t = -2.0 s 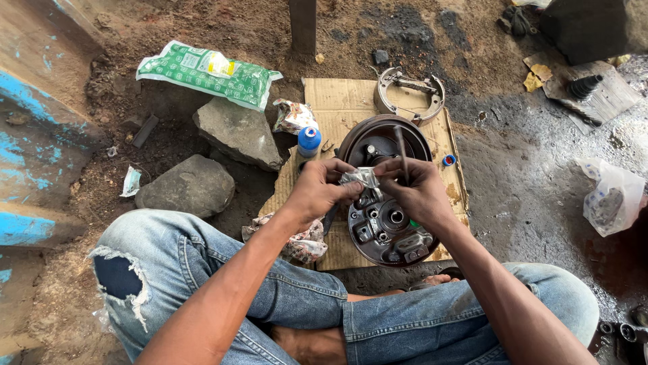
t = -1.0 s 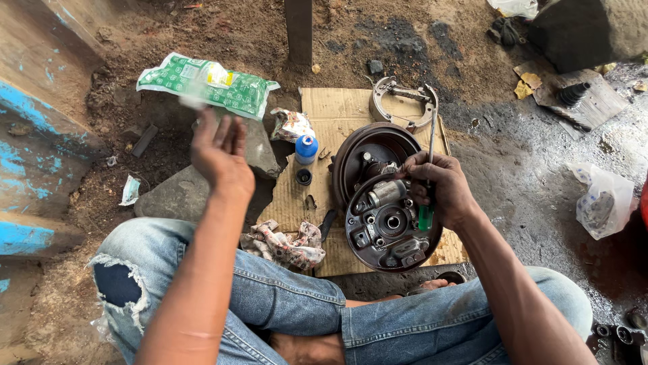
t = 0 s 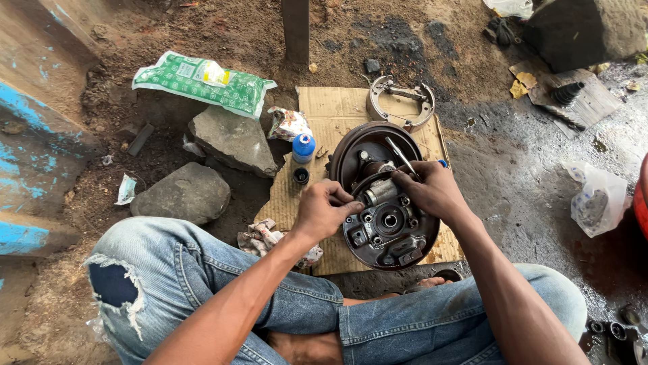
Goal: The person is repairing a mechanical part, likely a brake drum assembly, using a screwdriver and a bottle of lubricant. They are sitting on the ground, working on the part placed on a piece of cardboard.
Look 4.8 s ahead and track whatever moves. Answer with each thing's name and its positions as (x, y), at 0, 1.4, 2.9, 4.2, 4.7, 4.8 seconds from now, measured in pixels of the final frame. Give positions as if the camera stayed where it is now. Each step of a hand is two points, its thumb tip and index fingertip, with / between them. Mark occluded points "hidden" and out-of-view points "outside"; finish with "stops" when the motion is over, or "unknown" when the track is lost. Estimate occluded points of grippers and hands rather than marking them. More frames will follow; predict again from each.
green-handled screwdriver: (408, 164) (404, 164) (402, 165) (407, 161) (471, 145) (475, 149)
left hand: (361, 209)/(351, 204) (366, 205)/(362, 188) (360, 212)/(360, 195) (360, 203)/(357, 191) (294, 188)/(293, 184) (295, 187)/(292, 184)
right hand: (393, 175)/(400, 180) (392, 172)/(397, 178) (391, 173)/(396, 178) (393, 171)/(396, 174) (451, 155)/(453, 156) (464, 163)/(459, 161)

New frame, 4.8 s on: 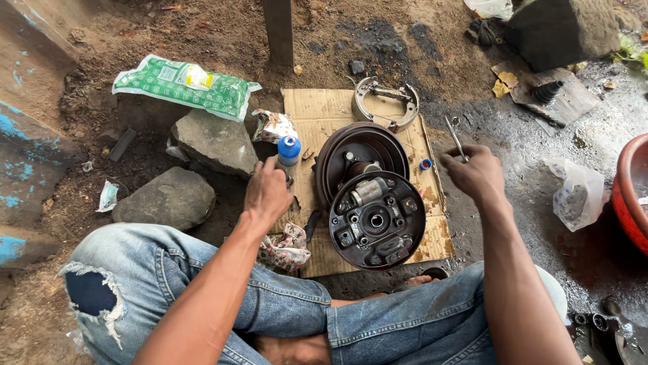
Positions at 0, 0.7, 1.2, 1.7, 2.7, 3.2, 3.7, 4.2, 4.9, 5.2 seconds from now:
green-handled screwdriver: (460, 147) (424, 158) (422, 156) (423, 155) (379, 183) (362, 181) (362, 178) (353, 190) (344, 203) (409, 151)
metal piston with black rubber boot: (288, 179) (298, 158) (303, 164) (305, 166) (329, 179) (328, 179) (329, 181) (323, 179) (316, 170) (310, 161)
left hand: (283, 189)/(281, 187) (295, 149)/(291, 159) (301, 154)/(299, 165) (302, 155)/(302, 164) (331, 170)/(330, 178) (325, 166)/(329, 175) (329, 172)/(329, 178) (328, 170)/(324, 177) (307, 158)/(311, 163) (296, 151)/(296, 159)
right hand: (449, 161)/(444, 159) (443, 176)/(428, 162) (438, 175)/(427, 163) (441, 174)/(428, 160) (357, 184)/(340, 179) (356, 187)/(338, 168) (356, 192)/(335, 172) (356, 200)/(339, 172) (350, 203)/(320, 166) (408, 165)/(410, 151)

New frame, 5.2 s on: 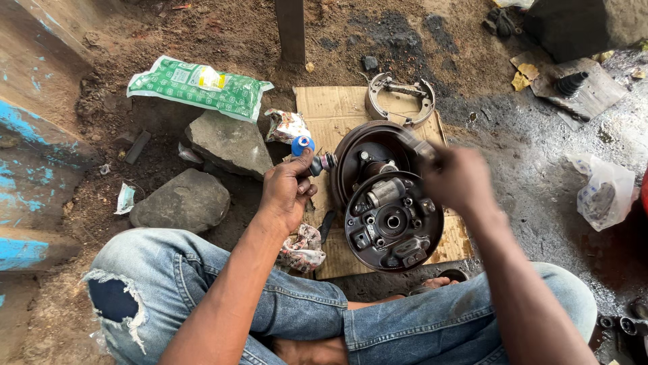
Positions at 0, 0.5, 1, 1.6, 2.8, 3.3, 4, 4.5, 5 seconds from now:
green-handled screwdriver: (423, 149) (448, 151) (440, 154) (450, 151) (381, 191) (347, 205) (351, 200) (351, 200) (366, 201)
metal piston with black rubber boot: (322, 162) (321, 164) (318, 165) (328, 170) (349, 188) (314, 173) (318, 169) (319, 163) (325, 160)
left hand: (308, 152)/(308, 161) (308, 153)/(307, 161) (307, 154)/(306, 165) (319, 160)/(320, 169) (343, 185)/(339, 187) (307, 159)/(308, 164) (304, 157)/(303, 163) (303, 154)/(302, 159) (312, 161)/(311, 160)
right hand: (422, 163)/(424, 148) (461, 178)/(446, 155) (452, 177)/(443, 163) (425, 167)/(419, 151) (360, 223)/(350, 202) (352, 203)/(323, 171) (356, 197)/(325, 171) (359, 194)/(329, 165) (347, 213)/(332, 165)

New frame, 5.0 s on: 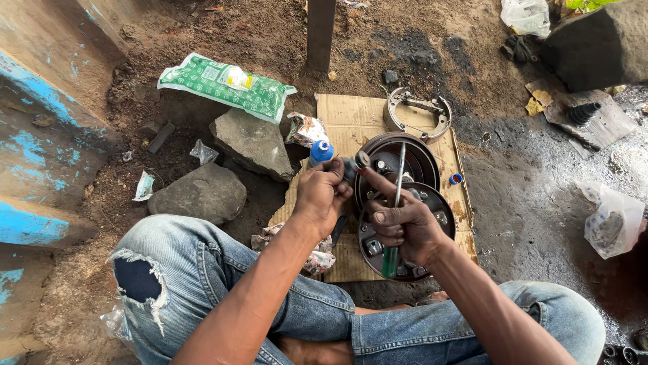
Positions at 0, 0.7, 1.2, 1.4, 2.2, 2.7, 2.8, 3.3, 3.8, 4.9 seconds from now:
green-handled screwdriver: (396, 208) (385, 209) (374, 210) (378, 220) (356, 252) (291, 235) (295, 230) (306, 240) stops
metal piston with black rubber boot: (355, 164) (360, 180) (345, 168) (348, 170) (283, 132) (288, 135) (292, 138) (352, 198) (373, 216) (378, 215)
floral cloth rag: (309, 253) (309, 253) (309, 253) (309, 253) (279, 248) (284, 249) (283, 249) (289, 246) stops
left hand: (342, 164)/(341, 163) (356, 171)/(354, 175) (333, 170)/(332, 164) (335, 168)/(331, 166) (266, 128)/(267, 133) (273, 127)/(273, 136) (277, 130)/(276, 136) (345, 187)/(344, 194) (364, 212)/(364, 223) (383, 218)/(379, 222)
right hand: (378, 218)/(362, 170) (375, 215)/(369, 167) (383, 208)/(357, 172) (377, 205)/(362, 170) (301, 257)/(314, 256) (300, 248)/(297, 239) (298, 255)/(301, 228) (420, 182)/(427, 170) (423, 177)/(423, 182) (422, 176)/(428, 187)

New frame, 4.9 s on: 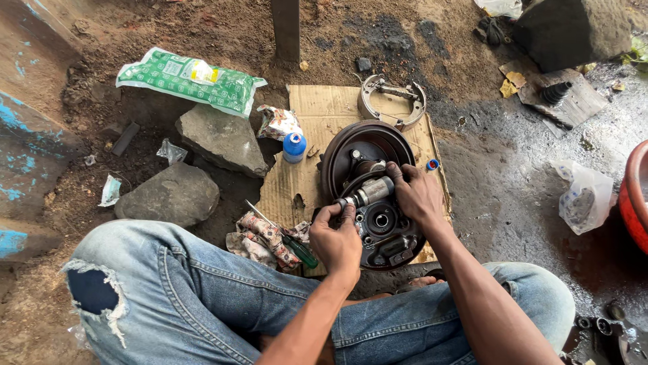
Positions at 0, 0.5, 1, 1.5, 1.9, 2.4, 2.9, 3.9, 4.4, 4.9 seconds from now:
left hand: (352, 206)/(349, 210) (346, 199)/(343, 201) (352, 197)/(352, 200) (356, 190)/(355, 195) (359, 193)/(353, 195) (361, 203)/(348, 199) (355, 221)/(344, 202) (357, 229)/(341, 199) (359, 235)/(344, 197) (356, 215)/(353, 193)
right hand: (389, 162)/(397, 172) (390, 163)/(397, 176) (390, 164)/(395, 175) (389, 166)/(397, 188) (393, 165)/(398, 180) (369, 195)/(394, 188) (350, 201)/(399, 178) (351, 207)/(394, 181) (353, 209)/(391, 186) (362, 211)/(395, 185)

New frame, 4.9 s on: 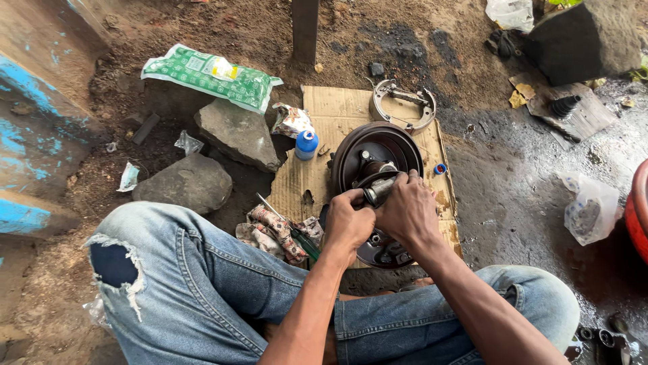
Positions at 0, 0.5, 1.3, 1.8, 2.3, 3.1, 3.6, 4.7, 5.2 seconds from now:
round brake backing plate with wheel cylinder: (385, 220) (385, 221) (389, 220) (385, 222) (378, 226) (375, 226) (375, 226) (371, 224) (376, 225)
left hand: (367, 212)/(364, 191) (371, 218)/(357, 190) (362, 213)/(362, 188) (367, 205)/(364, 189) (362, 220)/(369, 202) (356, 224)/(359, 189) (356, 227)/(361, 190) (363, 212)/(362, 186) (370, 211)/(365, 179)
right hand: (373, 209)/(406, 185) (382, 208)/(404, 186) (368, 214)/(407, 188) (377, 209)/(400, 193) (368, 198)/(398, 198) (363, 211)/(390, 193) (371, 212)/(397, 186) (363, 200)/(384, 187) (375, 188)/(384, 187)

